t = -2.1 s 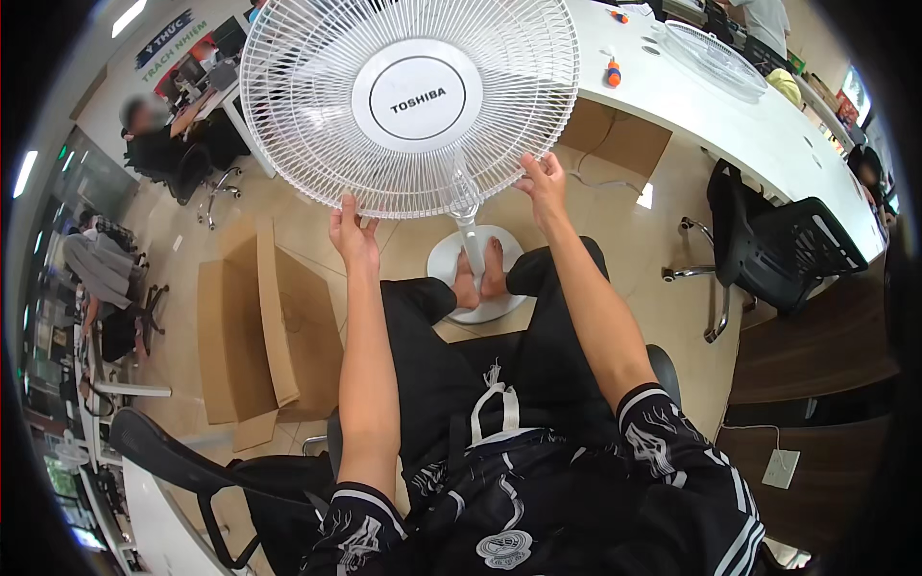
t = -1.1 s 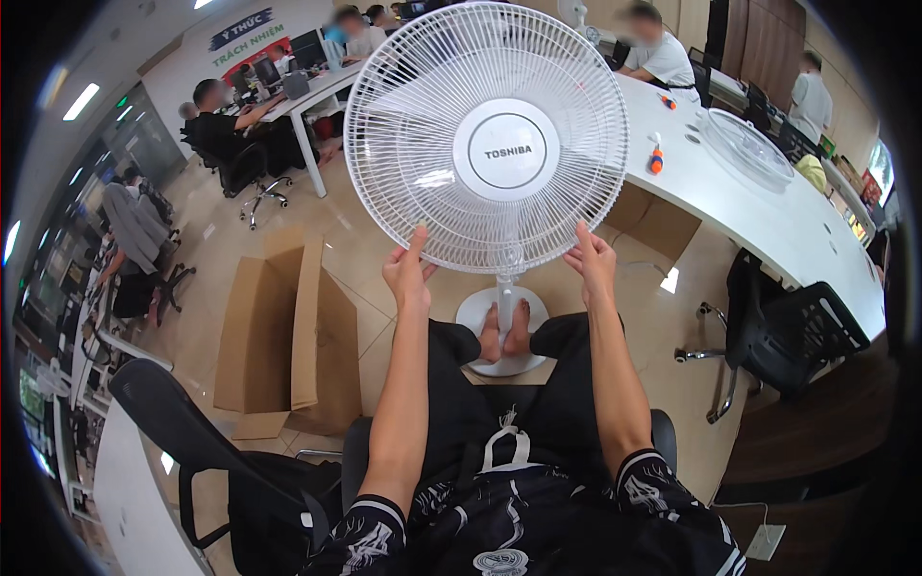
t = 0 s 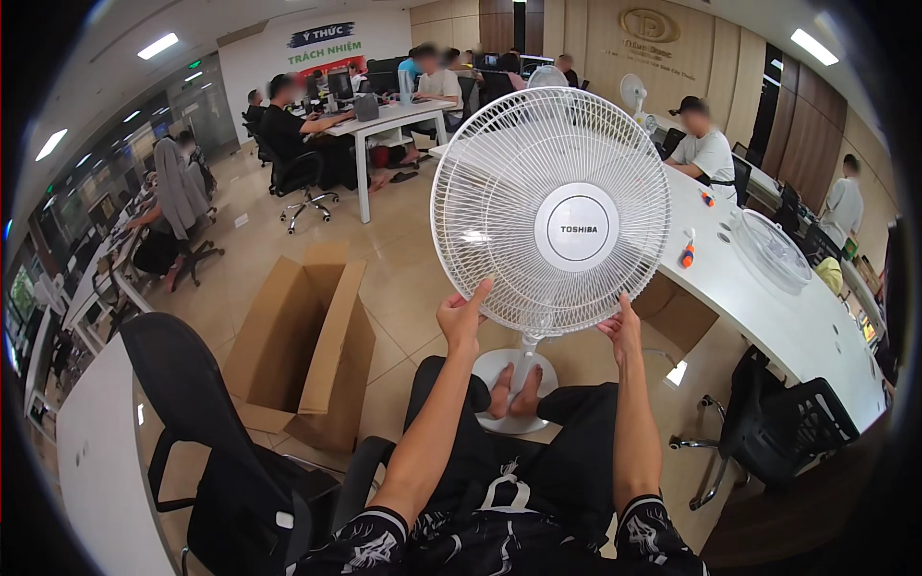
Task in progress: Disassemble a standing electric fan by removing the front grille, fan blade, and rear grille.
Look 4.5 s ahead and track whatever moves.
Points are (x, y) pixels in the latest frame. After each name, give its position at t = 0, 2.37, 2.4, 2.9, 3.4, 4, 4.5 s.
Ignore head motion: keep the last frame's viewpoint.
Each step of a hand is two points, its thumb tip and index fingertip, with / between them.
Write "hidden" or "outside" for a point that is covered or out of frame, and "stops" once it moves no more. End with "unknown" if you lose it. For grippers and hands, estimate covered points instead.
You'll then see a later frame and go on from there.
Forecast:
white Toshiba front fan grille: (568, 222) (554, 220) (555, 218) (553, 222) (552, 205) (602, 222) (717, 460)
left hand: (488, 283)/(472, 288) (483, 280)/(480, 293) (484, 281)/(480, 294) (479, 287)/(480, 295) (461, 259)/(474, 265) (443, 278)/(461, 251) (619, 429)/(597, 378)
right hand: (623, 292)/(612, 306) (617, 305)/(607, 304) (617, 305)/(607, 304) (617, 307)/(609, 318) (632, 285)/(614, 281) (696, 320)/(669, 294) (750, 474)/(742, 452)

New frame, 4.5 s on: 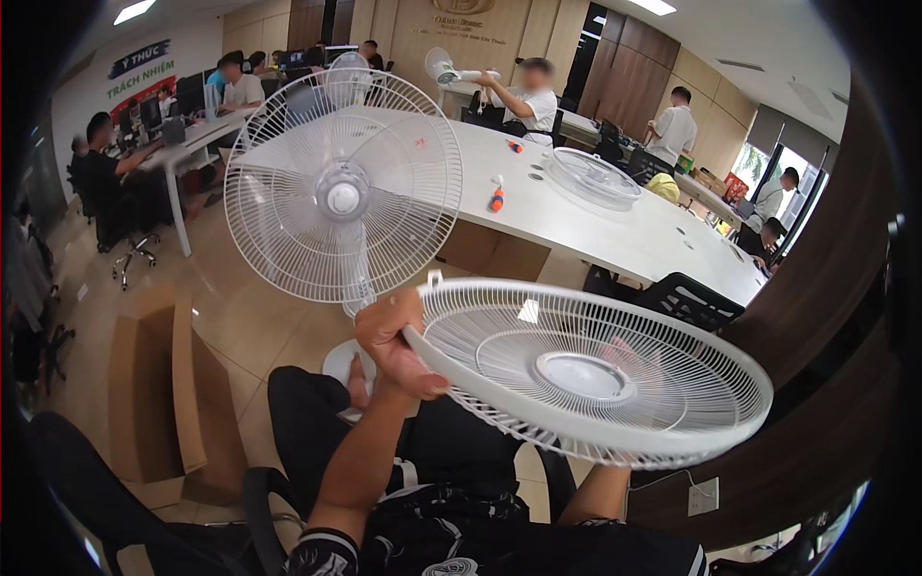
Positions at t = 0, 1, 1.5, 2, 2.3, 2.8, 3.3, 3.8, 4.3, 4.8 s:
white Toshiba front fan grille: (586, 374) (605, 256) (599, 237) (587, 222) stops
left hand: (432, 376)/(405, 336) (371, 310)/(356, 290) (252, 355)/(250, 353) (298, 301)/(290, 293) (311, 288)/(304, 278) (309, 308)/(309, 309) (343, 220)/(354, 194) (350, 216)/(346, 195) (357, 206)/(341, 191) (353, 203)/(327, 206)
right hand: (633, 375)/(615, 359) (679, 316)/(656, 298) (624, 256)/(615, 254) (602, 242)/(592, 254) (487, 300)/(477, 314) (409, 355)/(412, 372) (416, 258)/(420, 242) (400, 209)/(407, 196) (398, 223)/(403, 214) (397, 227)/(400, 224)

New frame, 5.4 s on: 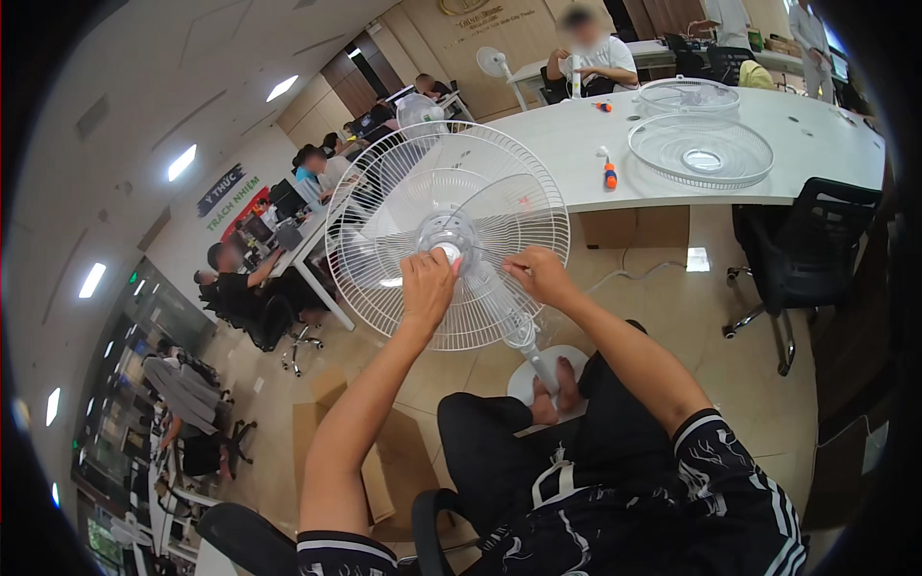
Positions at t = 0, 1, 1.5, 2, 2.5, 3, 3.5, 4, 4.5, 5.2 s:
left hand: (456, 260)/(435, 264) (476, 262)/(456, 243) (497, 273)/(481, 260) (485, 275)/(469, 257) (420, 288)/(413, 279) (443, 298)/(431, 282) (466, 290)/(452, 273) (445, 311)/(432, 295) (457, 311)/(446, 297) (465, 312)/(458, 298)
right hand: (509, 270)/(508, 264) (518, 252)/(516, 246) (519, 249)/(516, 244) (523, 256)/(518, 247) (466, 277)/(453, 248) (459, 284)/(457, 250) (487, 291)/(476, 256) (468, 285)/(477, 265) (460, 278)/(469, 246) (470, 274)/(473, 254)

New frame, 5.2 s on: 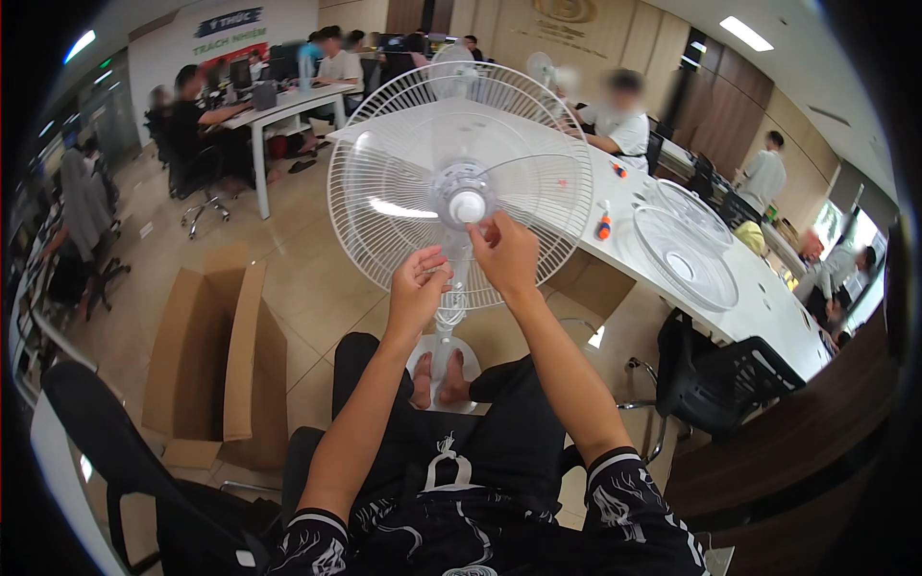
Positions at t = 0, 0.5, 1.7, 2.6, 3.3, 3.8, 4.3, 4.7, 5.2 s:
clear plastic fan blade: (467, 199) (467, 195) (467, 195) (468, 207) (618, 256) (665, 277) (705, 245) (685, 248) (683, 251)
white blade spinner cap: (467, 207) (467, 205) (522, 263) (506, 239) (672, 373) hidden hidden hidden hidden
left hand: (444, 267)/(439, 248) (398, 285)/(391, 270) (402, 256)/(388, 244) (448, 230)/(435, 226) (592, 270)/(570, 242) (387, 332)/(373, 311) (332, 337)/(326, 323) (318, 344)/(309, 334) (359, 362)/(351, 350)
right hand: (469, 234)/(485, 217) (464, 230)/(486, 204) (525, 244)/(512, 242) (481, 233)/(501, 239) (656, 356)/(646, 363) (711, 362)/(697, 373) (738, 279)/(733, 290) (702, 260)/(698, 269) (693, 265)/(696, 276)

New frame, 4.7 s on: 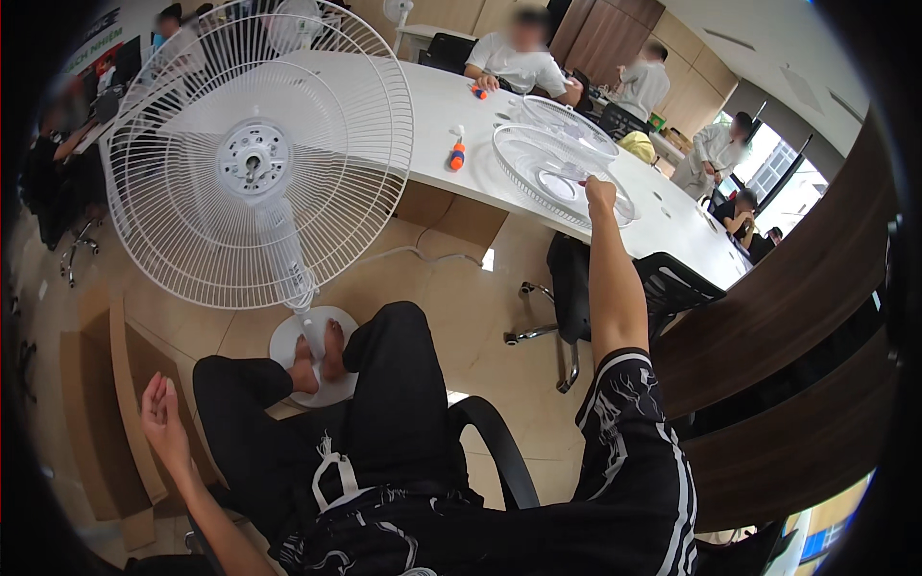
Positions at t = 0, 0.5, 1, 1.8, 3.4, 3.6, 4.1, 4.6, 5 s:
left hand: (166, 386)/(158, 374) (218, 384)/(209, 371) (228, 368)/(220, 359) (259, 391)/(245, 374) (256, 400)/(217, 363) (245, 413)/(209, 380) (253, 400)/(234, 364) (258, 374)/(254, 342) (177, 410)/(205, 370)
right hand: (588, 178)/(584, 188) (577, 184)/(582, 195) (587, 194)/(608, 199) (334, 372)/(341, 364) (332, 376)/(335, 370) (315, 383)/(319, 373) (329, 383)/(335, 373) (358, 378)/(364, 370) (324, 382)/(328, 371)

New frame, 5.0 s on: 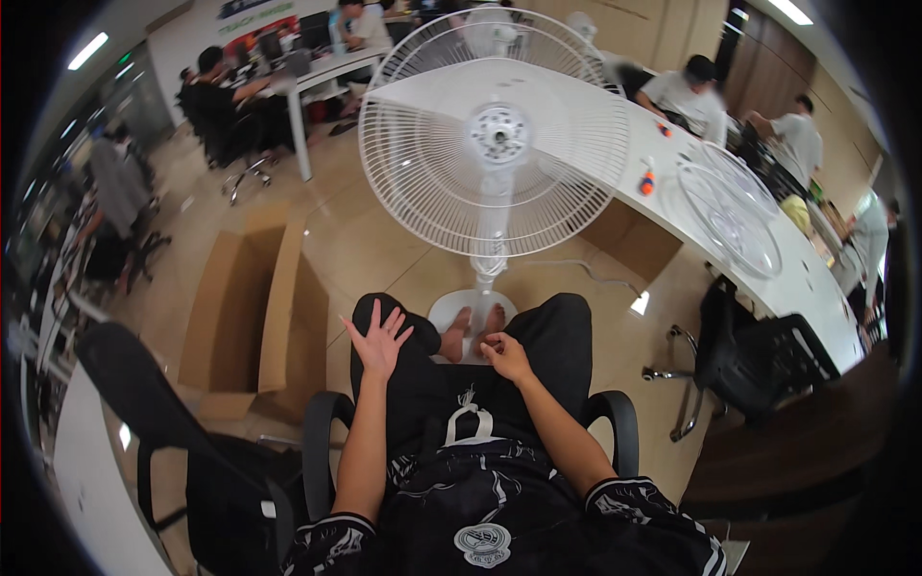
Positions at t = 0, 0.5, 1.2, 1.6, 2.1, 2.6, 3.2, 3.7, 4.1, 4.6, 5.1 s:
left hand: (341, 320)/(379, 300) (331, 325)/(373, 304) (367, 303)/(418, 288) (330, 320)/(379, 300) (451, 199)/(439, 161) (492, 150)/(498, 123) (499, 134)/(469, 135) (479, 153)/(500, 124) (479, 151)/(493, 121) (503, 154)/(498, 126) (497, 158)/(479, 141)
right hand: (483, 346)/(489, 339) (489, 352)/(494, 329) (521, 356)/(536, 324) (511, 325)/(516, 317) (574, 231)/(579, 232) (565, 219)/(574, 222) (569, 225)/(573, 228) (579, 228)/(585, 214) (578, 229)/(582, 217) stops

